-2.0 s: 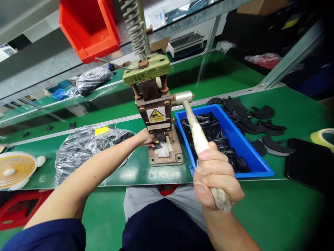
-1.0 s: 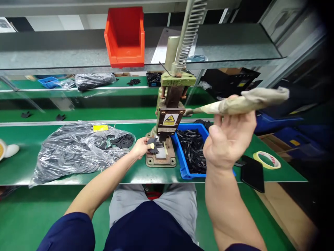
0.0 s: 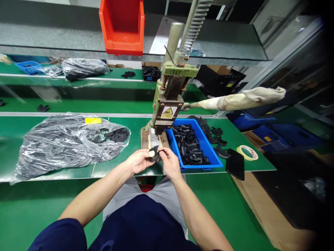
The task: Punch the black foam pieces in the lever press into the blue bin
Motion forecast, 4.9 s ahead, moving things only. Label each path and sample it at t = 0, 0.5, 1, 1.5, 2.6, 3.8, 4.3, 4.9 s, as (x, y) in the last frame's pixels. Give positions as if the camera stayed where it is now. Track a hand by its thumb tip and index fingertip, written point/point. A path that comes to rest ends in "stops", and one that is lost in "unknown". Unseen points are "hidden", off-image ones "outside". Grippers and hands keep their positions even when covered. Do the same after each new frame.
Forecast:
curved black foam piece: (155, 153) (158, 150) (161, 153) (163, 150) (146, 151) hidden (76, 105) (76, 105)
left hand: (156, 153)/(155, 152) (158, 155)/(157, 147) (166, 155)/(159, 156) (163, 152)/(161, 153) (137, 148)/(142, 147) unknown
right hand: (160, 151)/(157, 150) (164, 155)/(160, 152) (166, 156)/(163, 154) (169, 156)/(166, 153) (157, 154)/(156, 149) unknown

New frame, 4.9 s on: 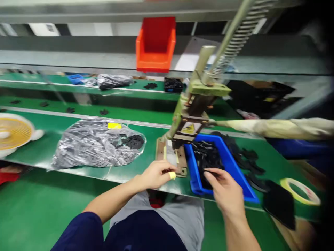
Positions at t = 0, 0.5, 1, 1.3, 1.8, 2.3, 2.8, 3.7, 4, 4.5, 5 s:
tape-wrapped press lever: (277, 128) (277, 128) (277, 128) (277, 128) (277, 128) (295, 135) (226, 165) (213, 158) (213, 158) (216, 163) (214, 160)
thin black plastic strip: (206, 171) (186, 188) (180, 186) (176, 180) (171, 150) (172, 151) (172, 153) hidden hidden hidden hidden
curved black foam piece: hidden hidden hidden hidden hidden hidden hidden (140, 144) (163, 146) (169, 150) (168, 152)
left hand: (174, 174)/(179, 172) (181, 187)/(184, 188) (172, 186)/(176, 186) (170, 176)/(172, 177) (166, 150)/(169, 151) (164, 152)/(171, 152) (163, 154)/(171, 153) (143, 141)/(141, 141) (166, 147)/(159, 146) (173, 151)/(165, 149) (168, 151)/(166, 150)
right hand: (206, 172)/(207, 170) (183, 190)/(187, 188) (178, 189)/(182, 187) (176, 183)/(179, 177) (194, 183)/(193, 182) outside/(294, 112) (222, 185)/(223, 192) stops

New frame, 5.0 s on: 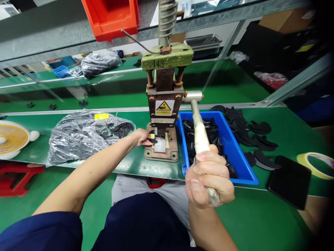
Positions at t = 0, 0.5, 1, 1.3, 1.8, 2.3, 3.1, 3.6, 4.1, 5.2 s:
tape-wrapped press lever: (202, 142) (201, 141) (203, 142) (203, 143) (204, 143) (202, 141) (201, 141) (199, 141) (200, 141) (274, 95)
curved black foam piece: (153, 138) (151, 136) (148, 137) (148, 137) (148, 137) (148, 137) hidden hidden hidden (143, 145)
curved black foam piece: hidden hidden hidden hidden (126, 125) (117, 124) (151, 135) (155, 136) hidden (139, 143)
left hand: (156, 137)/(152, 135) (155, 138)/(153, 136) (125, 129)/(127, 127) (126, 126)/(128, 126) (124, 127)/(127, 124) (118, 124)/(117, 120) (154, 136)/(151, 132) (157, 137)/(155, 131) unknown
right hand: (192, 176)/(196, 184) (192, 175)/(196, 182) (189, 175)/(199, 183) (188, 174)/(195, 183) (189, 172)/(195, 181) (189, 172)/(194, 180) (191, 173)/(196, 180) (188, 173)/(195, 179) (192, 177)/(196, 183) (159, 147)/(158, 146)

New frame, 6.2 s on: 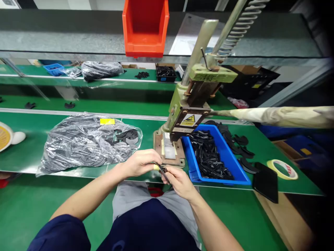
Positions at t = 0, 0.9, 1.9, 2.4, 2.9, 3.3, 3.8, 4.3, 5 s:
curved black foam piece: (162, 172) (160, 166) hidden hidden (98, 106) stops
curved black foam piece: (162, 170) (161, 166) hidden hidden (98, 105) stops
thin black plastic strip: hidden hidden hidden hidden (202, 156) (188, 168) (180, 177) (176, 174) (171, 166)
left hand: (159, 168)/(163, 167) (152, 163)/(155, 165) unknown
right hand: (164, 172)/(161, 177) (160, 162)/(154, 162) unknown

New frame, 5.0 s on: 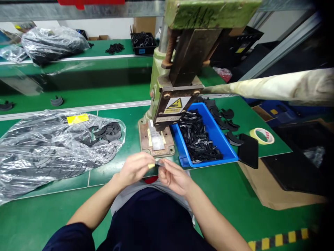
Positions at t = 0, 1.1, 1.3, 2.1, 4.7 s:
tape-wrapped press lever: (274, 86) hidden hidden (212, 137) (212, 135)
thin black plastic strip: (158, 164) (156, 135) (155, 136) hidden hidden
curved black foam piece: hidden hidden hidden (109, 139) (151, 137)
left hand: (152, 163)/(156, 163) (148, 138)/(155, 136) (148, 139)/(155, 136) (113, 138)/(109, 137) (149, 136)/(147, 133)

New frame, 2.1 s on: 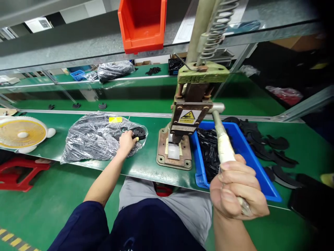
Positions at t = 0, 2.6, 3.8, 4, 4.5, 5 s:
curved black foam piece: (134, 137) (168, 143) (165, 141) stops
left hand: (137, 138)/(134, 136) (168, 143)/(165, 139) (166, 140)/(164, 138) (169, 145)/(166, 141) (167, 147)/(166, 142) (134, 132)/(135, 130)
right hand: (224, 187)/(225, 194) (228, 189)/(228, 194) (223, 184)/(226, 192) (222, 184)/(227, 192) stops

